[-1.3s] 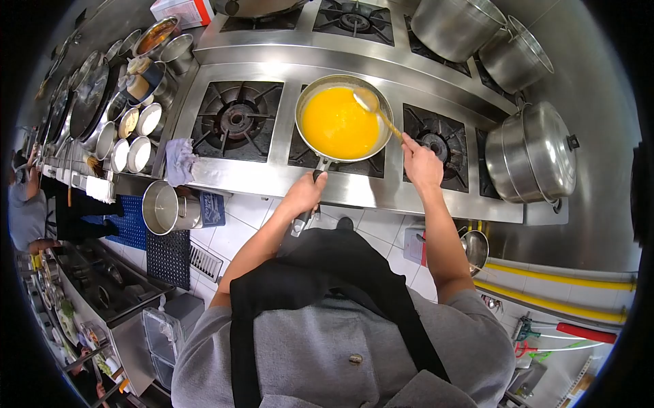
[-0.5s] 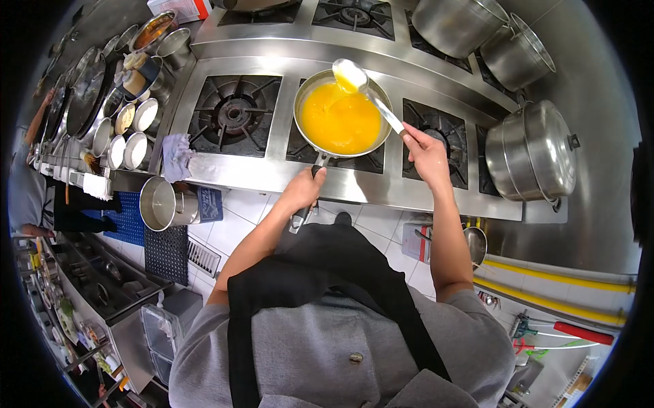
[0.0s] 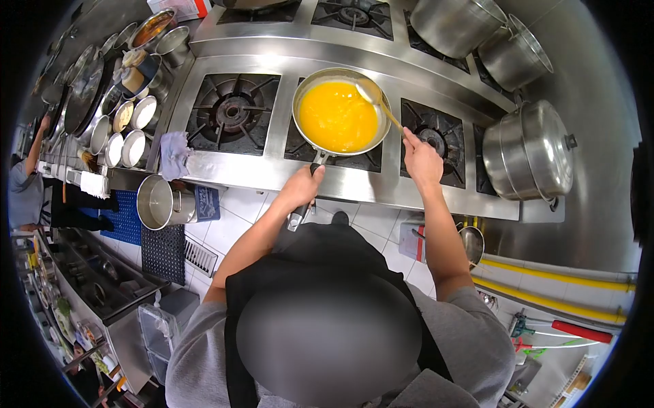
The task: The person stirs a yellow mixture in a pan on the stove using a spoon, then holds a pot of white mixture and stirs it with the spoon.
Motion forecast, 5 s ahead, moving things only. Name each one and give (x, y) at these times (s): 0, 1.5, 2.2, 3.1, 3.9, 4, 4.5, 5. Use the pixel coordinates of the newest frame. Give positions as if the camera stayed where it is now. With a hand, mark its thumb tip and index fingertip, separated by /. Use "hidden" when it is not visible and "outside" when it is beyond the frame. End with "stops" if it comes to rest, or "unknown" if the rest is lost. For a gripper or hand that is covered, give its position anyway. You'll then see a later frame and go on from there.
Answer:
long metal spoon: (384, 110) (369, 141) (364, 134) (370, 110) (370, 120) (373, 116) (399, 82) (377, 122)
left hand: (324, 165)/(316, 179) (317, 163)/(309, 176) (305, 165)/(302, 184) stops
right hand: (406, 141)/(405, 131) (389, 157)/(386, 153) (396, 166)/(396, 154) (399, 137)/(397, 125) (399, 142)/(397, 141) (403, 139)/(400, 137) (430, 119)/(434, 111) (397, 142)/(398, 136)

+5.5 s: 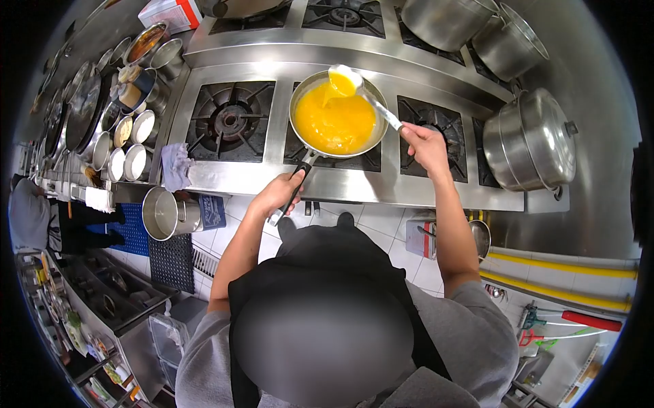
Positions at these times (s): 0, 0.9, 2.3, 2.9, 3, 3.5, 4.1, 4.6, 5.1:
long metal spoon: (372, 102) (364, 127) (355, 123) (381, 92) (384, 94) (365, 140) (352, 134) (362, 140) (375, 114)
right hand: (403, 131)/(403, 127) (391, 146)/(390, 144) (381, 143)/(378, 141) (411, 129)/(413, 122) (414, 129)/(417, 120) (386, 157)/(388, 150) (385, 164)/(388, 155) (397, 167)/(397, 156) (398, 142)/(401, 132)

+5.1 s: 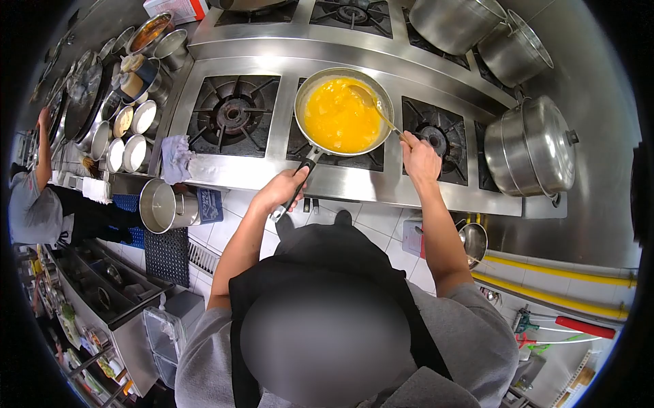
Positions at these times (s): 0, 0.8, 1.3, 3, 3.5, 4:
long metal spoon: (381, 113) (376, 105) (384, 117) (381, 132) stops
right hand: (403, 142)/(406, 133) (408, 140)/(409, 134) (404, 161)/(412, 156) (388, 176)/(395, 161) stops

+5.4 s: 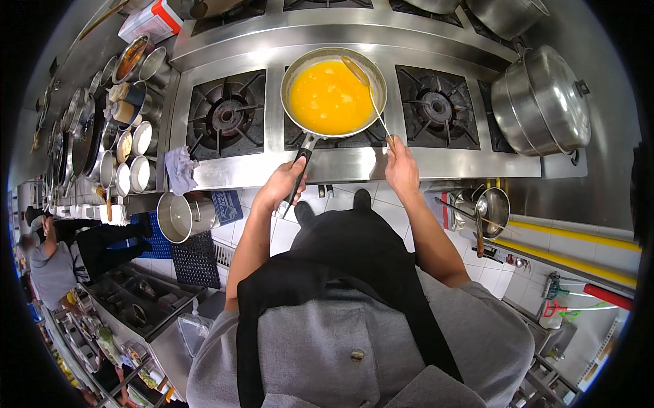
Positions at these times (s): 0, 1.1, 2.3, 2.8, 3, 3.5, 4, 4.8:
long metal spoon: (375, 107) (362, 102) (341, 116) (354, 98) (361, 95) (327, 107) (321, 111) (359, 95)
small steel pot of white mixture: hidden (107, 171) (107, 171) (107, 171) (107, 171) (109, 169) (98, 174) (123, 194)
left hand: (304, 157)/(304, 177) (311, 165)/(303, 176) (309, 167)/(306, 175) (219, 208)/(228, 209) (152, 222)/(157, 218) (112, 181)/(118, 182) (99, 189)/(104, 189) (117, 216)/(126, 217)
right hand: (391, 152)/(395, 135) (385, 117)/(387, 114) (382, 143)/(382, 127) (389, 130)/(389, 113) (391, 128)/(392, 111) (343, 132)/(355, 128) (338, 135)/(351, 130) (394, 124)/(391, 108)

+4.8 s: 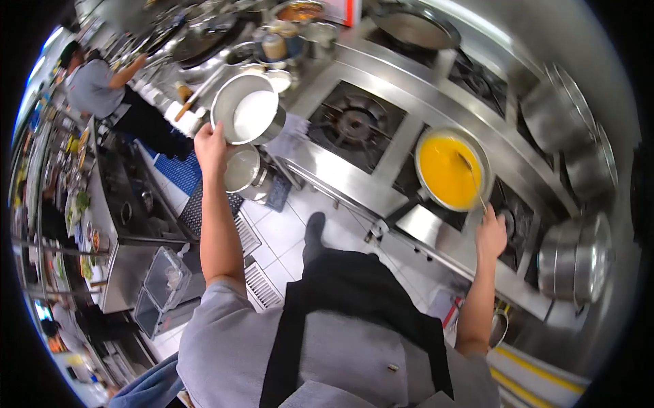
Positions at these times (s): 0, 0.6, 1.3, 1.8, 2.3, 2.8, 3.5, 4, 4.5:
long metal spoon: (474, 184) (465, 191) (499, 174) (467, 187) (464, 187) (471, 208) (491, 192) (469, 197) (452, 196)
small steel pot of white mixture: (248, 109) (345, 166) (346, 159) stops
left hand: (219, 121)/(225, 130) (317, 171)/(317, 178) (320, 163)/(316, 166) stops
right hand: (486, 219)/(489, 206) (476, 215)/(474, 218) (506, 210)/(512, 202) (479, 206)/(479, 203) (479, 214)/(479, 210) (491, 236)/(492, 225) (498, 222)/(500, 211) (481, 221)/(482, 214) (465, 222)/(465, 217)

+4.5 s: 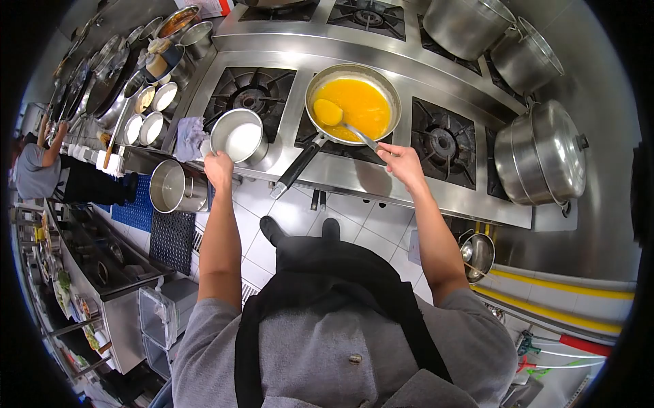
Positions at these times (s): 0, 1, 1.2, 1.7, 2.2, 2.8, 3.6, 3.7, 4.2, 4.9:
long metal spoon: (354, 131) (397, 100) (393, 100) (361, 114) (359, 130) (383, 110) (371, 131) (366, 133) (378, 137) (382, 103)
right hand: (378, 152)/(378, 147) (424, 134)/(430, 124) (419, 131)/(420, 119) (385, 129)/(386, 125) (390, 149)/(390, 140) (409, 138)/(408, 126) (396, 152)/(397, 144) (390, 153)/(391, 146) (412, 150)/(411, 144) (412, 125)/(410, 114)

